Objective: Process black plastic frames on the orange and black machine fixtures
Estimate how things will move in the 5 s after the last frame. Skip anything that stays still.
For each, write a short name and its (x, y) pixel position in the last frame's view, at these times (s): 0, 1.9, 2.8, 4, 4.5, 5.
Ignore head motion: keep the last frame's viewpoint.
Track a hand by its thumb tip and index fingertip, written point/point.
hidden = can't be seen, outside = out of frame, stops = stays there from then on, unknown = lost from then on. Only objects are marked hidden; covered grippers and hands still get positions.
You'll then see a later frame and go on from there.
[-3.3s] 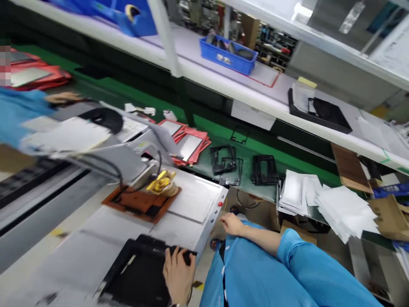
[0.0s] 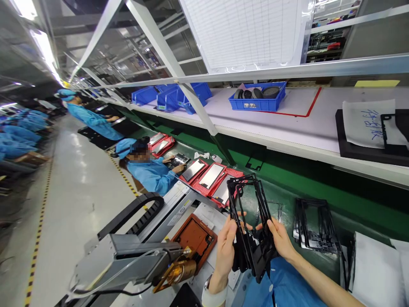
orange hinged fixture lid: (193, 242) (193, 242) (193, 242) (193, 242) (193, 242) (219, 266)
stack of black plastic frames: (251, 226) hidden (272, 213) (272, 210) stops
black plastic frame: hidden (208, 226) outside hidden (276, 233) hidden

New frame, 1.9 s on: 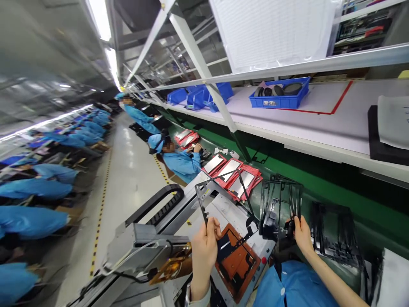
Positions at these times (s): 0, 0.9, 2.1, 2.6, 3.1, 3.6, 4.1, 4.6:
orange hinged fixture lid: (235, 261) (235, 261) (235, 261) (235, 261) (230, 254) (219, 256) (209, 273) (209, 264)
black plastic frame: (225, 213) (145, 297) hidden (288, 233) hidden hidden hidden hidden
black plastic frame: (236, 263) (236, 263) (236, 263) (236, 263) (236, 263) (236, 263) (231, 257) (209, 259)
left hand: (213, 218)/(218, 229) (183, 238)/(199, 254) unknown

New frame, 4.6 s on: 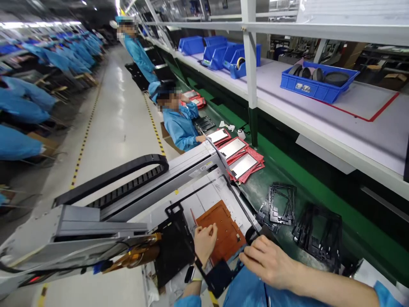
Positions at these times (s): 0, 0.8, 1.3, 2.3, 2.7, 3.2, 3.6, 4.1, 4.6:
orange hinged fixture lid: (199, 234) (205, 231) (208, 229) (219, 229) (209, 239) (181, 247) (180, 248) (219, 244) (240, 259)
black plastic frame: hidden hidden hidden (281, 210) (250, 208) (216, 231) (212, 232) hidden hidden
black plastic frame: (211, 235) (252, 207) (264, 197) (285, 201) hidden hidden hidden hidden hidden
right hand: (247, 261)/(238, 258) (262, 252)/(254, 247) (265, 234)/(262, 230) (281, 223)/(279, 222) (263, 235)/(260, 233) (233, 248)/(230, 249) (238, 251)/(236, 234) (254, 273)/(255, 259) outside

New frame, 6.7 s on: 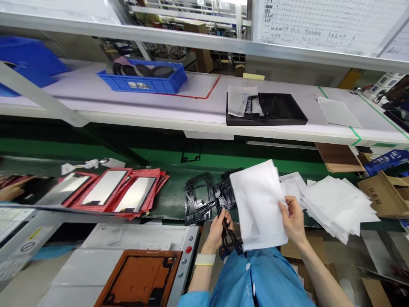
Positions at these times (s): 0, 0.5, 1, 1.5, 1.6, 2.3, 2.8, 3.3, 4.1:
white foam sleeve: (259, 206) (303, 202) (332, 200) stops
bunch of black plastic frames: (229, 223) (233, 211) (251, 228) (256, 216) (258, 214) (235, 226) (214, 196) (141, 295) (155, 271)
black plastic frame: (227, 223) (232, 212) (249, 229) (222, 230) (220, 233) (196, 254) (162, 272) (133, 292) (129, 273)
left hand: (225, 208)/(226, 218) (219, 204)/(218, 216) (233, 213)/(232, 225) (209, 229)/(215, 235) (206, 232)/(213, 241) (174, 261)/(186, 271) (134, 281)/(148, 288) (106, 301)/(123, 304) (139, 262)/(139, 283)

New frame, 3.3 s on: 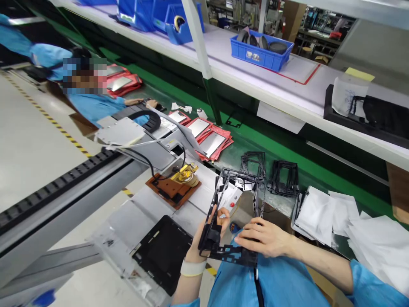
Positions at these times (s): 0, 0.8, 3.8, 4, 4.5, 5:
black hinged fixture lid: (164, 253) (164, 253) (168, 247) (158, 256) (128, 301) (128, 304)
bunch of black plastic frames: (235, 218) (243, 209) hidden hidden hidden hidden
black plastic frame: (230, 213) (231, 200) hidden hidden hidden hidden
left hand: (219, 209)/(223, 216) (239, 196)/(233, 210) (188, 228)/(189, 225) (170, 241)/(174, 238) outside outside
right hand: (247, 245)/(235, 242) (256, 248)/(239, 215) (258, 148)/(258, 147) (199, 243)/(199, 244) (192, 260)/(190, 254) (184, 261)/(188, 259)

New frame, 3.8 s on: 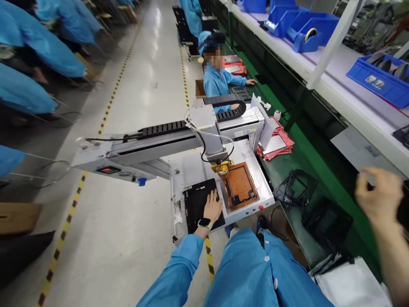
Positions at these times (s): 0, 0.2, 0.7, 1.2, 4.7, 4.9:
black hinged fixture lid: (203, 206) (193, 206) (157, 223) (160, 222) hidden (167, 215)
left hand: (223, 203)/(224, 200) (211, 204)/(213, 203) (157, 221)/(159, 218) (157, 221)/(157, 219) unknown
right hand: (338, 183)/(336, 181) (229, 224)/(228, 224) (211, 229)/(212, 223) (207, 226)/(209, 225) (210, 236)/(209, 237) (207, 230)/(206, 230)

